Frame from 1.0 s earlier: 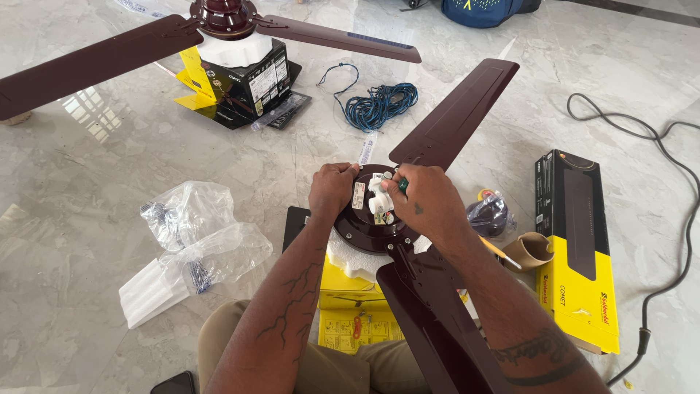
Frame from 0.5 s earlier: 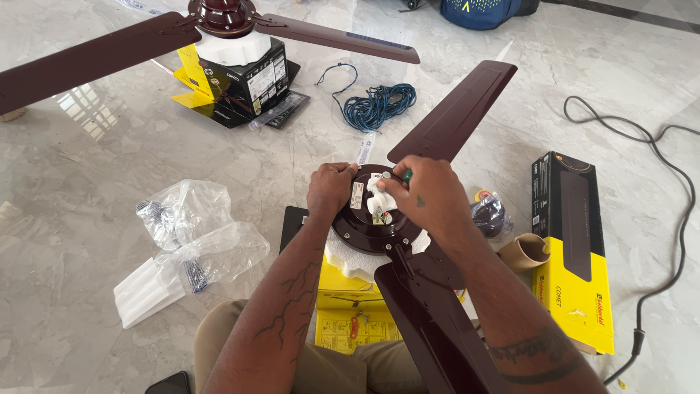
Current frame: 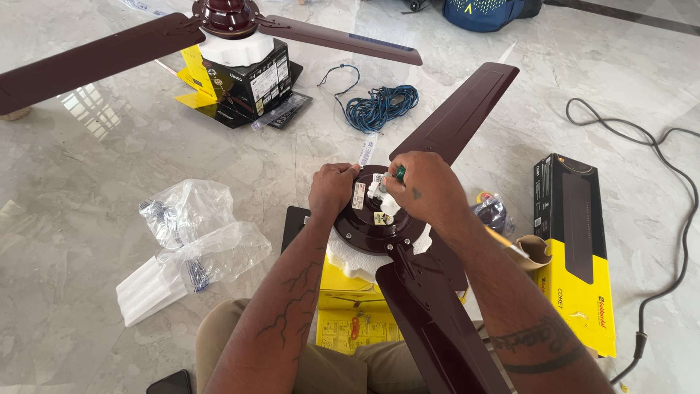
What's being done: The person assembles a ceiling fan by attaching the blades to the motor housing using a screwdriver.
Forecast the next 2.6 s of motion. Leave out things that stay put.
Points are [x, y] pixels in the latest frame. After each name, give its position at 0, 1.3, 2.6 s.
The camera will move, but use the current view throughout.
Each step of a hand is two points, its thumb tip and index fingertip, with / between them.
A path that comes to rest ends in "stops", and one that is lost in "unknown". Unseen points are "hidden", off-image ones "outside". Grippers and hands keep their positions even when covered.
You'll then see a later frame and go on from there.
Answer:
screwdriver with green handle and yellow shaft: [498, 238] [480, 226] [556, 368]
right hand: [385, 184]/[393, 181] [370, 173]/[397, 173] [409, 388]/[436, 352]

